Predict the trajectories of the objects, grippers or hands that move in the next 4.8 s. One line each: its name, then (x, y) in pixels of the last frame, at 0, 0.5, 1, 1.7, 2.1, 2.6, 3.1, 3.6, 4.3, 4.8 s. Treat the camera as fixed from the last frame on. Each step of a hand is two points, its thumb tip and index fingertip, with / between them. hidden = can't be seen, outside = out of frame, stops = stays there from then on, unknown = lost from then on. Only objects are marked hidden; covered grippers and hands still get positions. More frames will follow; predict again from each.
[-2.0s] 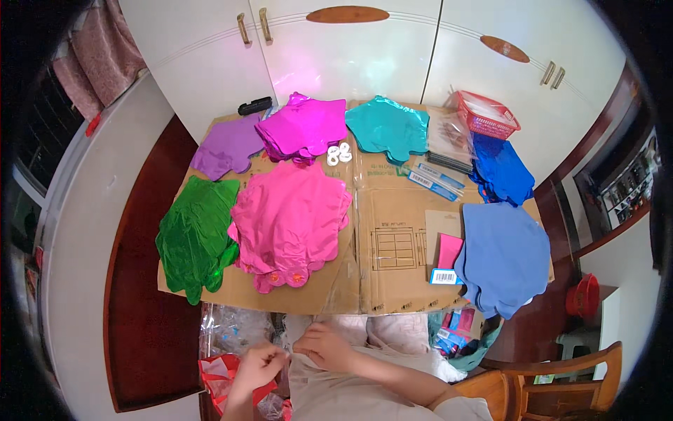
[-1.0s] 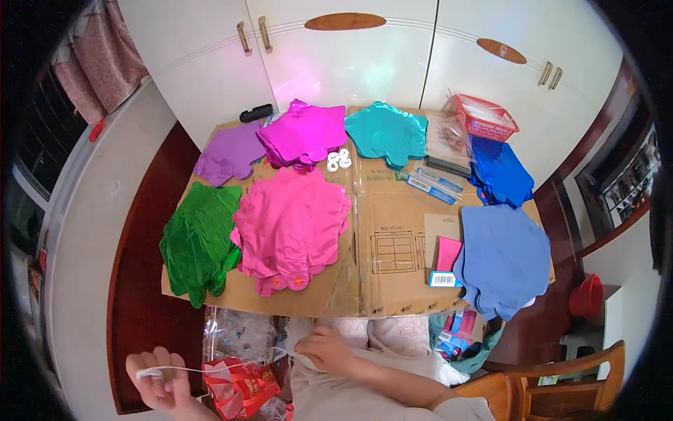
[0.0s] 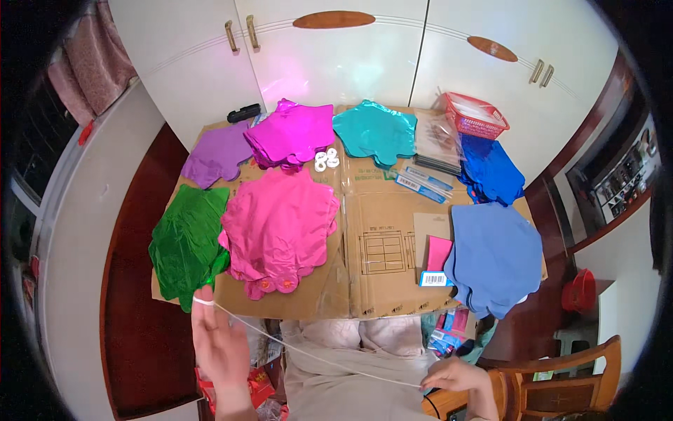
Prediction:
white ribbon: (284, 345) (290, 338) (295, 333) (336, 373) (338, 372) (346, 354) (338, 349) (340, 368) (348, 364) (343, 351)
left hand: (226, 318)/(232, 316) (245, 337)/(250, 333) (265, 323)/(270, 322) (316, 378)/(325, 373) (328, 373)/(338, 372) (338, 350)/(341, 345) (335, 356)/(342, 351) (335, 377)/(344, 372) (339, 370)/(347, 368) (335, 357)/(341, 351)
right hand: (429, 388)/(427, 385) (411, 370)/(407, 368) (391, 378)/(389, 379) (392, 360)/(388, 363) (363, 360)/(359, 357) (364, 363)/(359, 362) (350, 374)/(345, 371) (357, 357)/(349, 352) (359, 359)/(352, 351) (356, 367)/(347, 364)

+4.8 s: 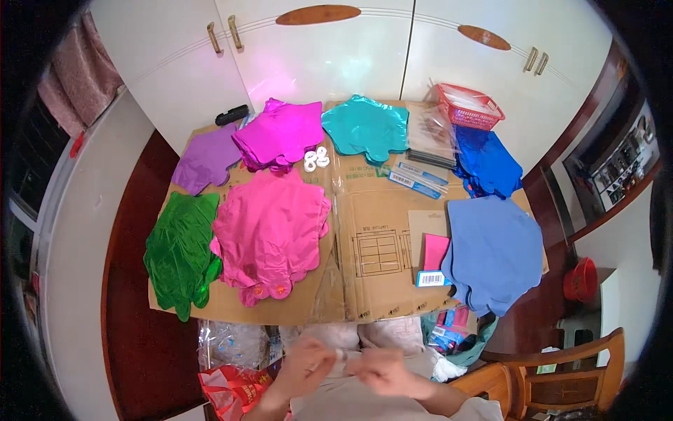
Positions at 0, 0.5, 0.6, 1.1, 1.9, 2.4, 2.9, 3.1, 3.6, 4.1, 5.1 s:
white ribbon: (341, 356) (334, 360) (331, 349) (343, 363) (317, 257) (322, 174) (313, 175) stops
white ribbon: hidden hidden hidden hidden hidden hidden hidden hidden hidden (332, 350) (390, 355)
left hand: (332, 361)/(338, 355) (329, 363)/(338, 360) (328, 355)/(336, 351) (335, 370)/(340, 367) (304, 340)/(293, 317) (290, 344)/(289, 333) (301, 356)/(299, 347) (312, 356)/(309, 348) (323, 356)/(321, 346) (327, 354)/(322, 345) (248, 346)/(247, 347)
right hand: (353, 371)/(345, 369) (346, 368)/(340, 363) (346, 372)/(340, 367) (354, 367)/(341, 355) (322, 248)/(319, 248) (324, 167)/(326, 163) (349, 369)/(334, 366) (344, 346)/(341, 341) (342, 350)/(342, 345) (338, 350)/(340, 345) (538, 328)/(540, 324)

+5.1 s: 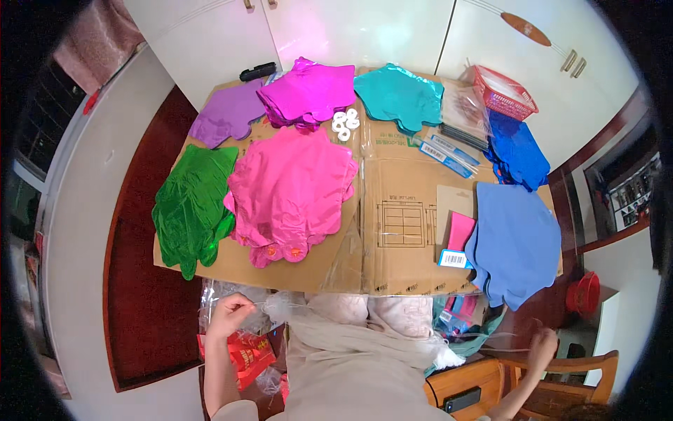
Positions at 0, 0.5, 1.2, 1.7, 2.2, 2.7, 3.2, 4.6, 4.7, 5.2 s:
white ribbon: (400, 335) (322, 356) (301, 337) (310, 348) (298, 339) (292, 335) (239, 343) (388, 383) (392, 377) (362, 358)
left hand: (254, 308)/(253, 309) (310, 364)/(312, 359) (270, 342)/(274, 339) (302, 355)/(304, 357) (297, 338)/(300, 334) (284, 335)/(289, 336) (219, 345)/(221, 350) (304, 372)/(306, 370) (303, 365)/(304, 362) (334, 363)/(330, 358)
right hand: (543, 334)/(546, 330) (316, 365)/(300, 336) (326, 339)/(319, 339) (325, 338)/(322, 336) (314, 344)/(311, 340) (306, 334)/(303, 329) (290, 314)/(288, 313) (533, 380)/(533, 376) (551, 374)/(551, 369) (437, 377)/(438, 350)

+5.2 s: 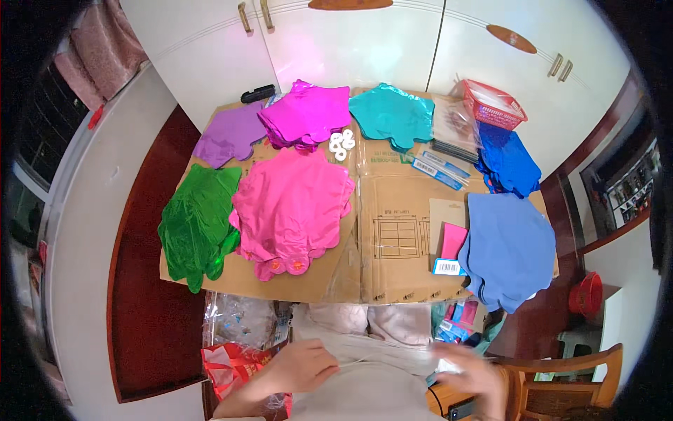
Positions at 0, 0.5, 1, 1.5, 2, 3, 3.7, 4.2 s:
white ribbon: (363, 364) (333, 353) (344, 352) (336, 344) (347, 362) (340, 327) (346, 338) (340, 346)
left hand: (336, 369)/(332, 365) (334, 356)/(339, 355) (336, 353)/(345, 351) (337, 350)/(342, 344) (340, 363)/(345, 359) (333, 336)/(339, 331) (334, 352)/(348, 346) (336, 353)/(347, 344)
right hand: (437, 380)/(436, 354) (356, 351)/(350, 349) (359, 363)/(351, 359) (353, 364)/(345, 361) (359, 349)/(352, 348) (360, 359)/(353, 359) (357, 363)/(349, 359) (351, 358)/(348, 354)

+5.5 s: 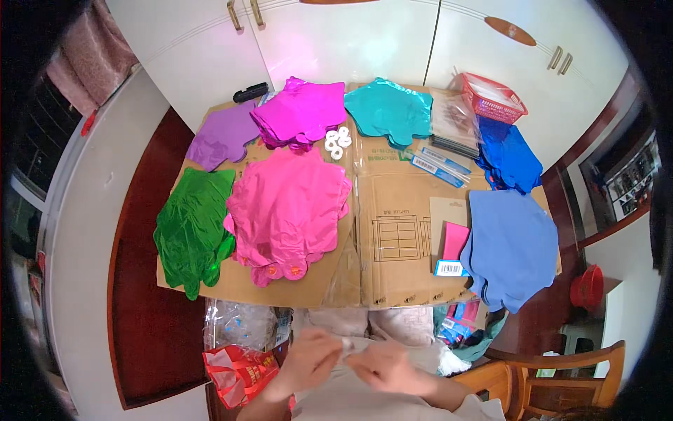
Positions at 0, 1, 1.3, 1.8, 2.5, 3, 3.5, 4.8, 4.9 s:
white ribbon: (346, 345) (347, 337) (348, 348) (351, 362) (335, 314) (346, 149) stops
white ribbon: hidden hidden hidden hidden hidden hidden hidden (375, 335) (396, 334)
left hand: (338, 357)/(350, 349) (339, 343)/(350, 335) (342, 354)/(349, 344) (346, 370)/(350, 363) (317, 319)/(302, 310) (292, 326)/(283, 321) (297, 328)/(291, 323) (339, 352)/(338, 350) (312, 357)/(310, 355)
right hand: (357, 362)/(351, 355) (355, 352)/(354, 345) (359, 349)/(353, 338) (358, 366)/(352, 356) (345, 309)/(337, 300) (353, 148)/(355, 149) (351, 149)/(353, 144) (392, 331)/(391, 329) (430, 326)/(429, 325)

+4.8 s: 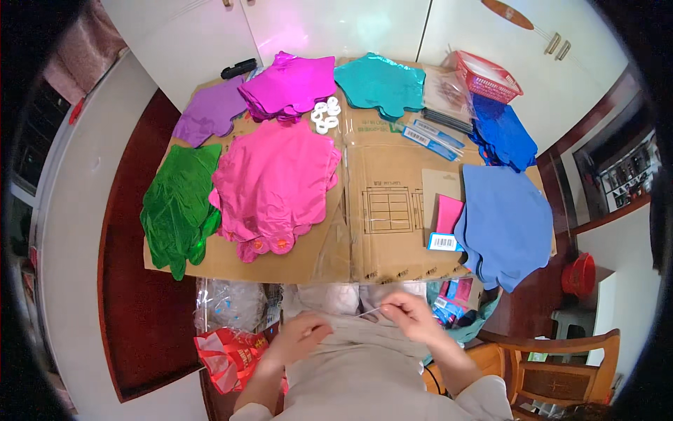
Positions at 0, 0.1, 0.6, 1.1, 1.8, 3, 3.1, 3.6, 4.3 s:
white ribbon: (366, 313) (388, 312) (399, 341) (353, 378) (331, 344) (285, 348) (277, 326) (266, 327) (265, 331)
left hand: (329, 331)/(328, 329) (301, 337)/(300, 335) (242, 319)/(240, 319) (326, 390)/(333, 388) (315, 332)/(317, 327) (275, 351)/(279, 347) (271, 333)/(273, 326) (260, 331)/(267, 333) (261, 335)/(265, 331)
right hand: (384, 309)/(383, 306) (423, 304)/(423, 302) (575, 317)/(573, 317) (331, 375)/(315, 340) (352, 349)/(345, 349) (300, 340)/(296, 334) (292, 342)/(287, 335) (282, 331)/(277, 325) (276, 324)/(275, 320)

